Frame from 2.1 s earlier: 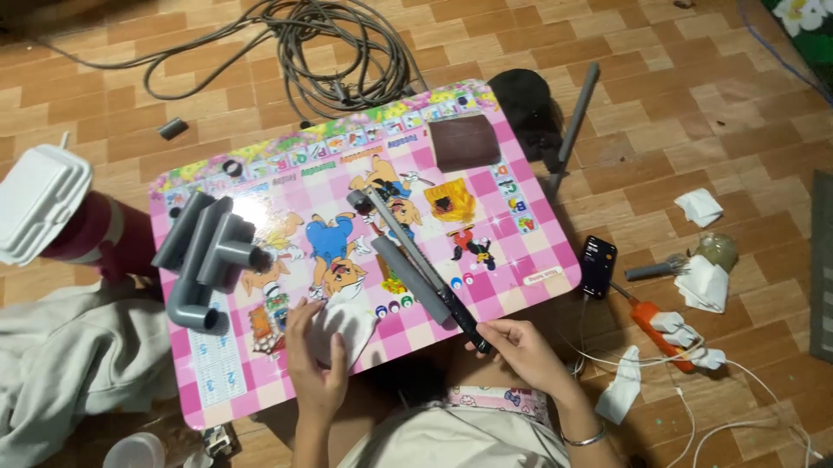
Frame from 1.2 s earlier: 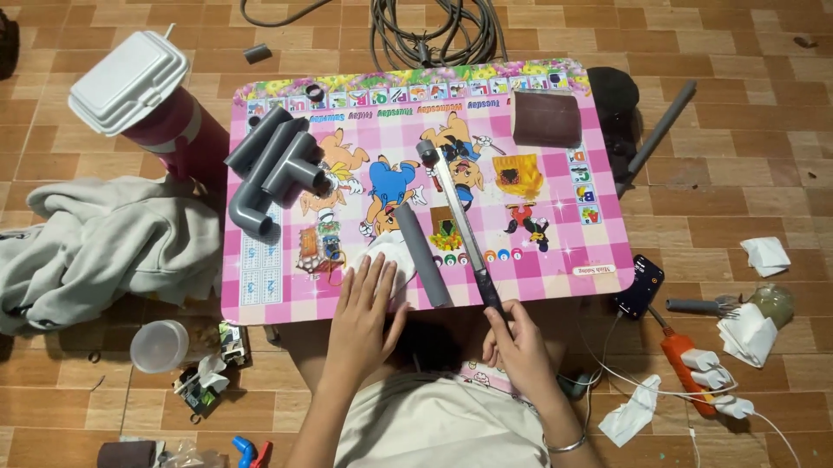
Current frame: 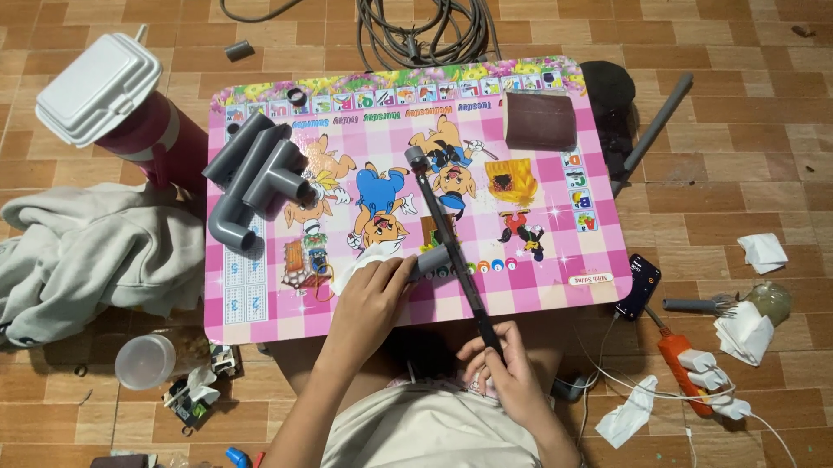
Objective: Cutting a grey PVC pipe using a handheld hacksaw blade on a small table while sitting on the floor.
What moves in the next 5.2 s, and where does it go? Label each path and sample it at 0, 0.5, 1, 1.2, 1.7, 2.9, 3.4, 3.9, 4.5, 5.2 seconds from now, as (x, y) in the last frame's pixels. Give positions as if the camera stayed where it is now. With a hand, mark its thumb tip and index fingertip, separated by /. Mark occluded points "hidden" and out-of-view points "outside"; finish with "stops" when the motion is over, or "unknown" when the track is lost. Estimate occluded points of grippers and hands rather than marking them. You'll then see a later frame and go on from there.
small hacksaw with black handle: (458, 264) (461, 268) (456, 274) (454, 272) (452, 267) (458, 268) (453, 258) (464, 290) (465, 287) (454, 261)
left hand: (411, 283)/(412, 253) (421, 280)/(421, 256) (421, 280)/(435, 251) (419, 281)/(437, 250) (419, 282)/(438, 251) (420, 279)/(440, 250) (417, 276)/(439, 248) (421, 277)/(440, 250) (420, 274)/(441, 251) (421, 279)/(441, 257)
right hand: (486, 351)/(486, 337) (491, 353)/(491, 329) (482, 363)/(484, 340) (478, 367)/(481, 343) (470, 350)/(479, 350) (477, 348)/(481, 353) (475, 342)/(479, 350) (489, 377)/(489, 367) (483, 379)/(484, 366) (469, 337)/(478, 340)

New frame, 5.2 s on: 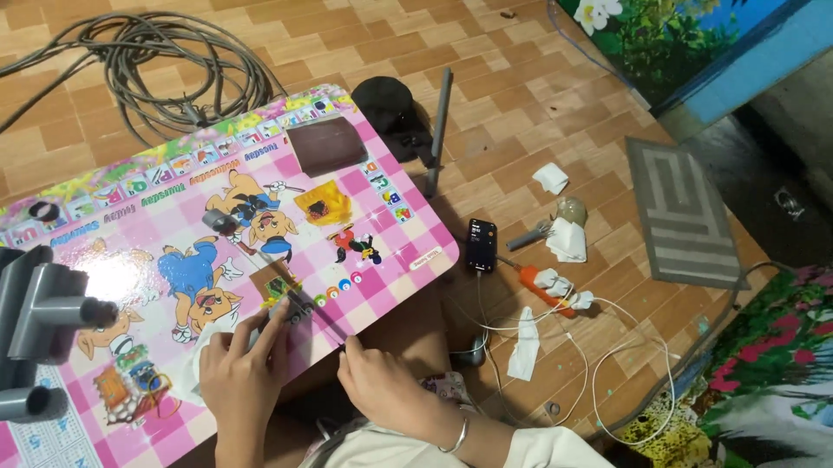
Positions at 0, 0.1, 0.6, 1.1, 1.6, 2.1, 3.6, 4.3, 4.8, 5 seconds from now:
small hacksaw with black handle: (301, 296) (301, 297) (304, 300) (304, 297) (294, 291) (289, 288) stops
right hand: (344, 361)/(354, 360) (344, 358)/(352, 356) (348, 362)/(360, 365) (347, 356)/(353, 351) (341, 355)/(348, 356) (333, 347)/(343, 343) (323, 344)/(333, 348) (347, 342)/(334, 347) (331, 353)/(336, 365) (333, 352)/(339, 365)

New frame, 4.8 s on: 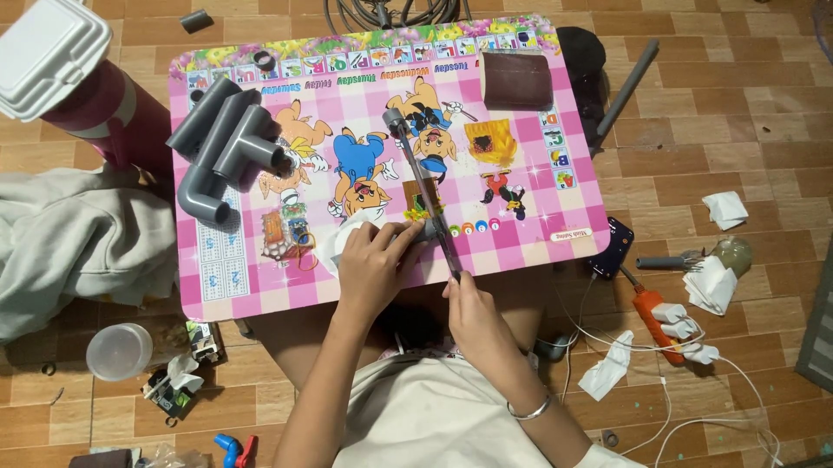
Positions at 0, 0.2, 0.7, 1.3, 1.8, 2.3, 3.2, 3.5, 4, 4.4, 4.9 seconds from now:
small hacksaw with black handle: (432, 211) (434, 206) (438, 218) (440, 238) (432, 220) (431, 218) (432, 215) (432, 218) (438, 235) (441, 240) (432, 208)
right hand: (452, 282)/(448, 295) (457, 282)/(453, 295) (452, 297)/(455, 297) (453, 310)/(458, 319) (446, 291)/(451, 296) (447, 288)/(449, 289) (451, 286)/(454, 283) (453, 288)/(455, 281) (455, 308)/(459, 316) (456, 315)/(464, 318) (447, 273)/(449, 283)

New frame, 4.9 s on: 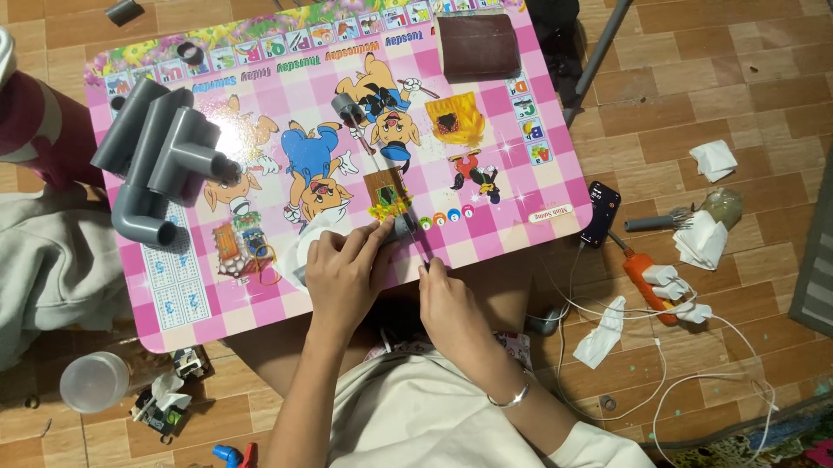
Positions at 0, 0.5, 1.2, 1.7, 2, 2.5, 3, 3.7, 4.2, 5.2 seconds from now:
small hacksaw with black handle: (401, 202) (425, 251) (409, 215) (422, 235) (401, 200) (419, 235) (411, 219) (412, 221) (418, 232) (423, 241)
right hand: (423, 272)/(427, 280) (449, 327)/(453, 325) (435, 295)/(439, 290) (434, 307)/(434, 305) (425, 272)/(425, 295) (436, 306)/(438, 331) (439, 291)/(444, 319) (446, 292)/(438, 324) (443, 302)/(441, 333) (439, 318)/(447, 334)

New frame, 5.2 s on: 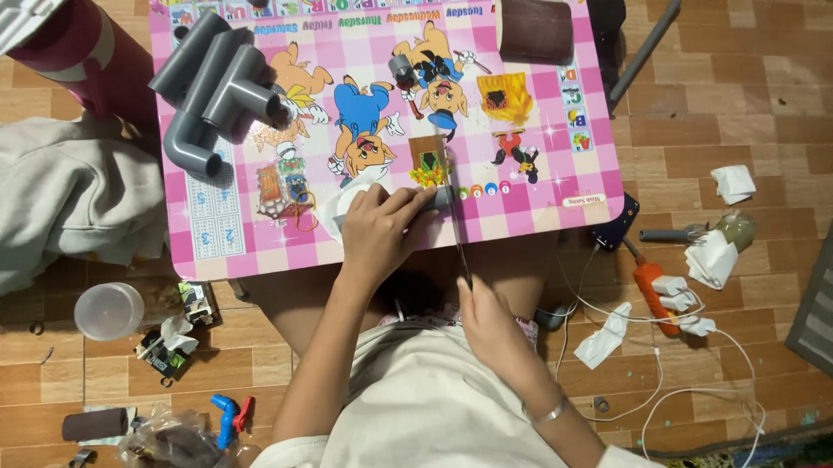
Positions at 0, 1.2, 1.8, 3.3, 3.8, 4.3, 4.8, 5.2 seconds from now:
small hacksaw with black handle: (454, 212) (443, 168) (452, 200) (454, 213) (431, 171) (445, 187) (443, 184) (439, 173)
left hand: (429, 211)/(430, 185) (426, 213)/(434, 189) (427, 213)/(435, 189) (408, 187)/(402, 160) (419, 202)/(422, 180) (423, 203)/(425, 180) (416, 193)/(419, 165) (425, 193)/(421, 169)
right hand: (462, 288)/(466, 305) (452, 239)/(455, 270) (464, 271)/(465, 306) (492, 281)/(500, 286) (461, 235)/(468, 235) (473, 255)/(479, 254) (478, 259)/(479, 264) (467, 247)/(470, 249)

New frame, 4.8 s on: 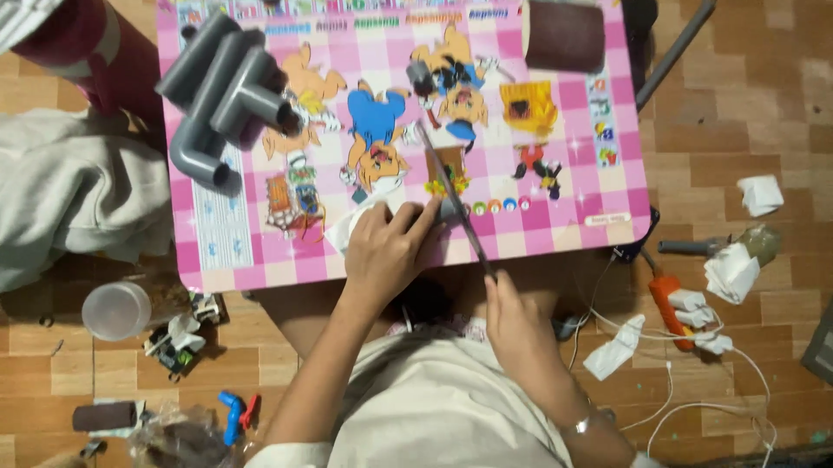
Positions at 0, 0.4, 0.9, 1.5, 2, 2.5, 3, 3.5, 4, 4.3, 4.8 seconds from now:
small hacksaw with black handle: (458, 208) (455, 197) (465, 220) (455, 192) (452, 177) (450, 179) (453, 182) (461, 189) (459, 191) (461, 198) (453, 179)
left hand: (430, 220)/(435, 192) (440, 222)/(437, 198) (434, 222)/(435, 194) (439, 232)/(441, 207) stops
right hand: (490, 290)/(492, 294) (480, 277)/(483, 278) (494, 295)/(496, 307) (476, 265)/(483, 262) (475, 251)/(477, 250) (469, 253)/(474, 257) (471, 258)/(476, 261) (472, 267)/(480, 264) (472, 270)/(480, 265) (478, 273)/(481, 266) (468, 256)/(473, 258)

